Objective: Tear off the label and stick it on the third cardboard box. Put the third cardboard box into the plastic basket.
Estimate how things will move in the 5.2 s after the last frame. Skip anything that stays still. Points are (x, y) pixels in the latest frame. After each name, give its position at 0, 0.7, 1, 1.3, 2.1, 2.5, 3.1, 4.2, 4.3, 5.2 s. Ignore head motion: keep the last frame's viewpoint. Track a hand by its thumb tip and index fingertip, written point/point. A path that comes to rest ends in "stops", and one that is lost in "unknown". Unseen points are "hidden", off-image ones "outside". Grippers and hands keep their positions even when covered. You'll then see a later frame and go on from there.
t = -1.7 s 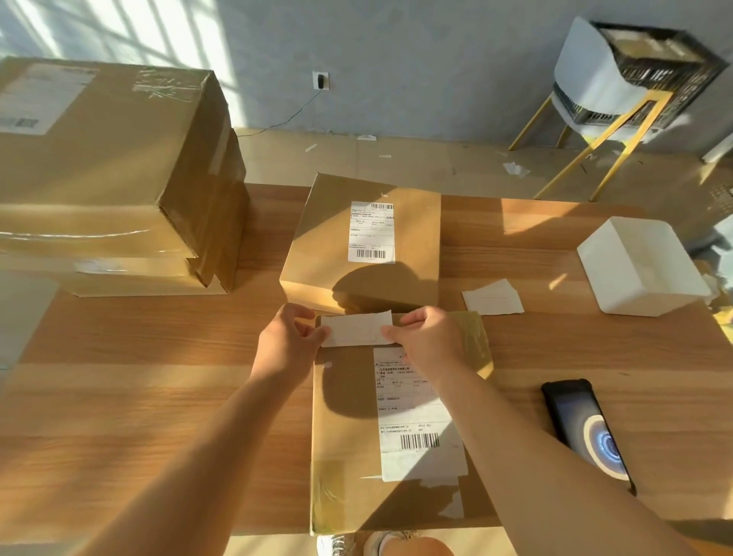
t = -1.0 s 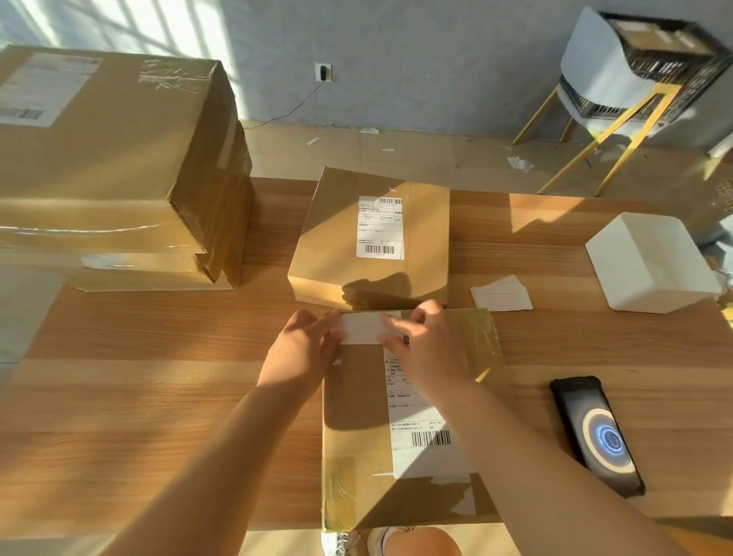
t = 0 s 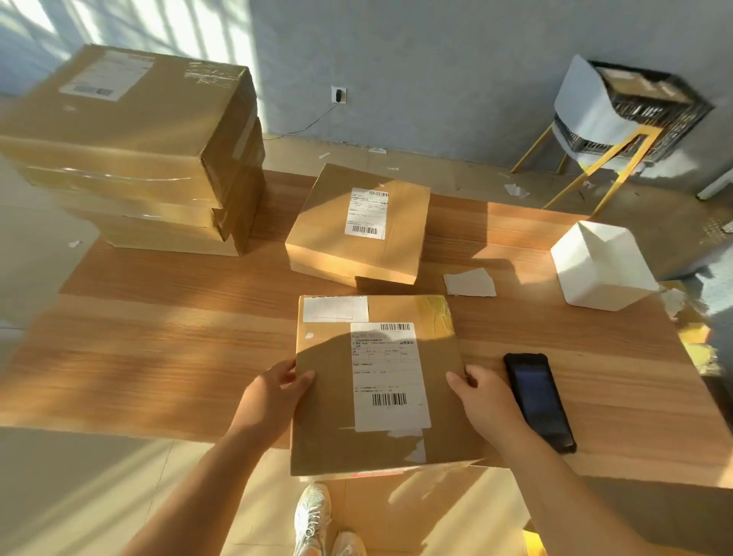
cardboard box with yellow tape and red sticker: (384, 384) (61, 475) outside outside outside outside outside outside outside outside
white adhesive label: (336, 308) outside outside outside outside outside outside outside outside outside
left hand: (309, 370)/(310, 360) outside outside outside outside outside outside outside outside outside
right hand: (448, 369)/(445, 371) (175, 383)/(204, 355) outside outside outside outside outside outside outside outside

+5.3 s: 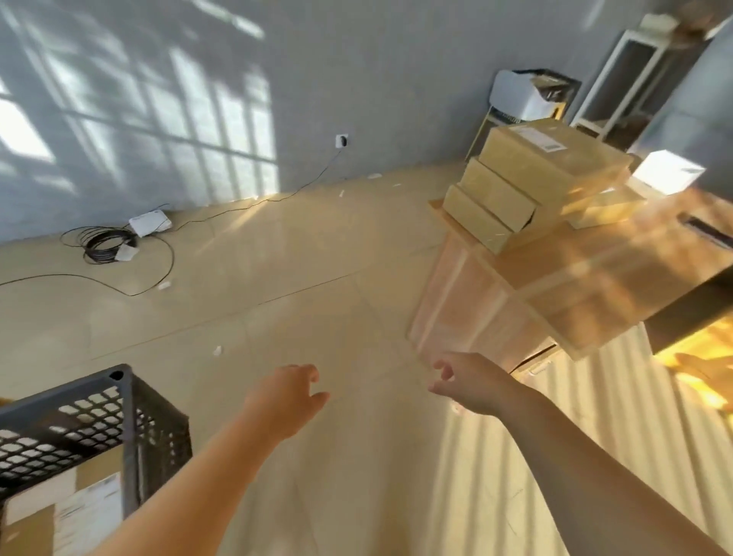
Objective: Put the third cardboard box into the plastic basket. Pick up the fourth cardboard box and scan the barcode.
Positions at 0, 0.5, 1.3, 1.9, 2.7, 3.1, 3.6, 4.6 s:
cardboard box with central shipping label: (607, 207) (607, 207) (607, 207) (607, 207) (607, 190) (644, 211) (650, 212) (650, 212)
black handheld barcode scanner: (708, 232) (708, 232) (708, 232) (708, 232) (708, 232) (708, 232) (703, 237) (682, 214)
left hand: (327, 387)/(319, 370) (507, 340)/(490, 327) (661, 294)/(641, 291) (653, 248)/(642, 250) (613, 212)/(584, 200) (659, 234)/(622, 220) (677, 227)/(657, 220) (669, 236)/(649, 228)
right hand: (427, 384)/(431, 366) (600, 359)/(601, 349) (721, 311)/(718, 307) (707, 248)/(698, 244) (667, 210)/(662, 209) (678, 216)/(663, 205) (697, 225)/(694, 208) (717, 213)/(698, 190)

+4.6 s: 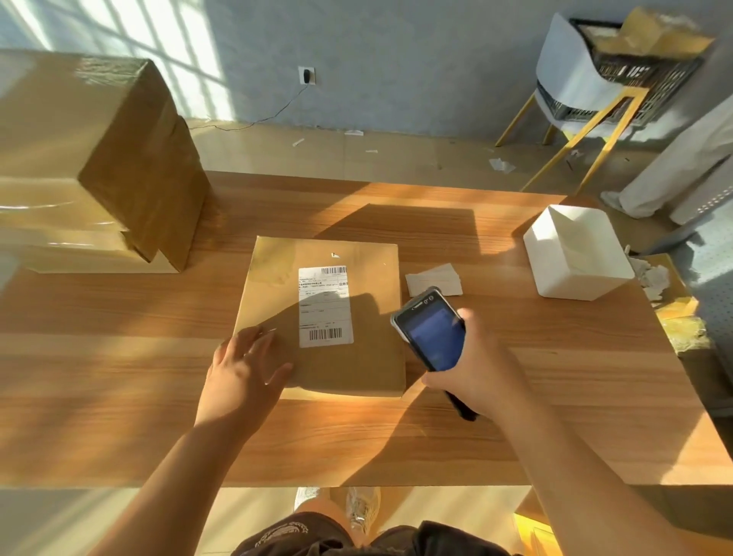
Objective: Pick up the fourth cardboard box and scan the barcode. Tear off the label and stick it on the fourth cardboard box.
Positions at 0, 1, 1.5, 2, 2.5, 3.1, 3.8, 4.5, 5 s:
black handheld barcode scanner: (438, 344) (443, 361) (488, 392) (495, 392) stops
white adhesive label: (434, 281) (434, 281) (434, 281) (434, 281) (433, 282) (459, 266) (394, 294) (395, 292) (378, 300)
left hand: (287, 374)/(270, 341) (295, 357)/(281, 331) (342, 333)/(332, 306) (356, 290)/(351, 282) (358, 288)/(347, 293) (358, 289)/(351, 284) (353, 310)/(361, 314) (353, 329)/(364, 329) (359, 324)/(364, 328)
right hand: (418, 380)/(451, 315) (419, 391)/(453, 350) (460, 402)/(507, 390) (461, 316)/(485, 317) (448, 288)/(460, 292) (477, 270)/(480, 270) (419, 291)/(438, 286) (392, 318)/(390, 294) (388, 314)/(389, 300)

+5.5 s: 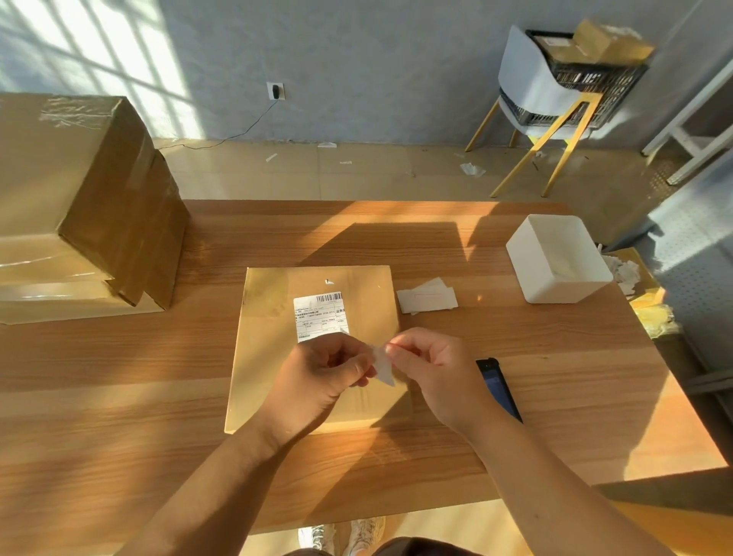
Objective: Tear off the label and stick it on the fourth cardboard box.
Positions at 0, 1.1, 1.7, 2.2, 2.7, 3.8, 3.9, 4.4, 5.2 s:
white adhesive label: (381, 363) (557, 312) (647, 297) (624, 291) (464, 323) (273, 401) stops
label backing paper: hidden (472, 288) (586, 257) (612, 245) hidden hidden hidden hidden hidden
left hand: (372, 360)/(374, 365) (462, 295)/(458, 291) (573, 244)/(576, 244) (615, 268)/(583, 273) (430, 323)/(428, 329) (241, 402)/(231, 397) (241, 402)/(231, 398) (240, 403)/(225, 398) (227, 380)/(226, 369)
right hand: (386, 348)/(379, 357) (584, 315)/(581, 312) (669, 301)/(674, 296) (641, 299)/(651, 287) (490, 321)/(494, 308) (296, 397)/(308, 404) (295, 396)/(308, 403) (300, 398)/(321, 393) (364, 368)/(372, 354)

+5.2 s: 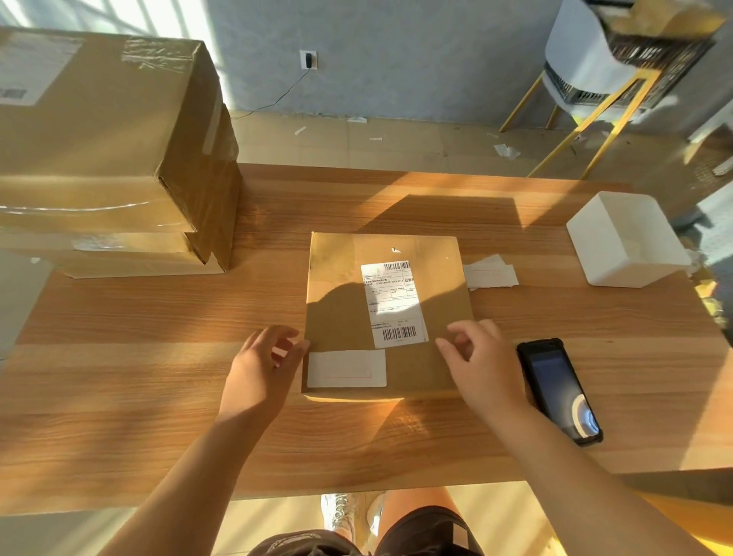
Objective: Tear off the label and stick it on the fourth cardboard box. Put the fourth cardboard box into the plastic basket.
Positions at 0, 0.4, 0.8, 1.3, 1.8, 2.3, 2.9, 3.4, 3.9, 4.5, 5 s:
cardboard box with central shipping label: (389, 315) (388, 316) (376, 368) (159, 482) outside outside outside outside outside outside outside
white adhesive label: (347, 369) (347, 371) (343, 451) outside outside outside outside outside outside outside outside
left hand: (302, 342)/(298, 331) (316, 322)/(321, 332) (291, 408)/(298, 407) outside outside outside outside outside outside outside outside
right hand: (439, 338)/(444, 325) (449, 326)/(451, 321) (443, 365)/(454, 348) (217, 457)/(242, 394) outside outside outside outside outside outside outside

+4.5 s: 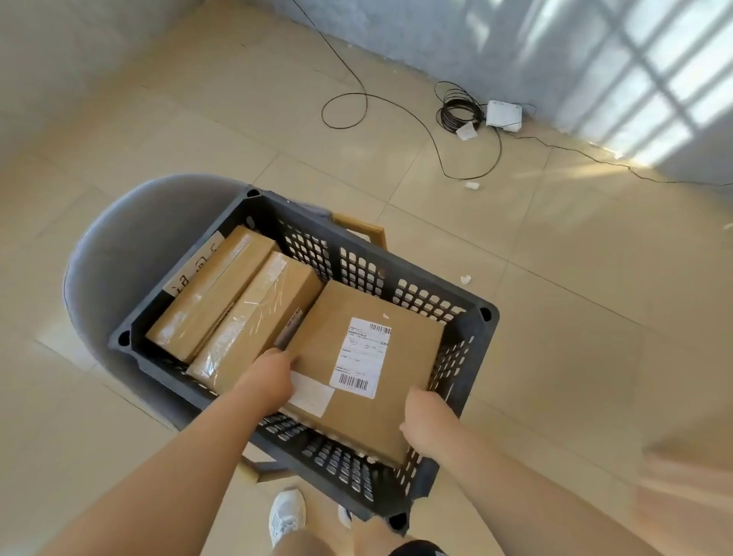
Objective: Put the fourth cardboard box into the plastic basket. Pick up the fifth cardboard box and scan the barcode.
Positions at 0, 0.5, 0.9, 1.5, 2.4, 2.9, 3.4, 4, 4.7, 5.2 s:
white adhesive label: (309, 393) (302, 413) hidden hidden hidden hidden hidden hidden hidden hidden
left hand: (285, 379)/(295, 348) (297, 401)/(292, 379) (353, 467)/(357, 432) outside outside outside outside unknown
right hand: (410, 425)/(409, 411) (389, 410)/(404, 382) outside/(521, 526) outside outside unknown

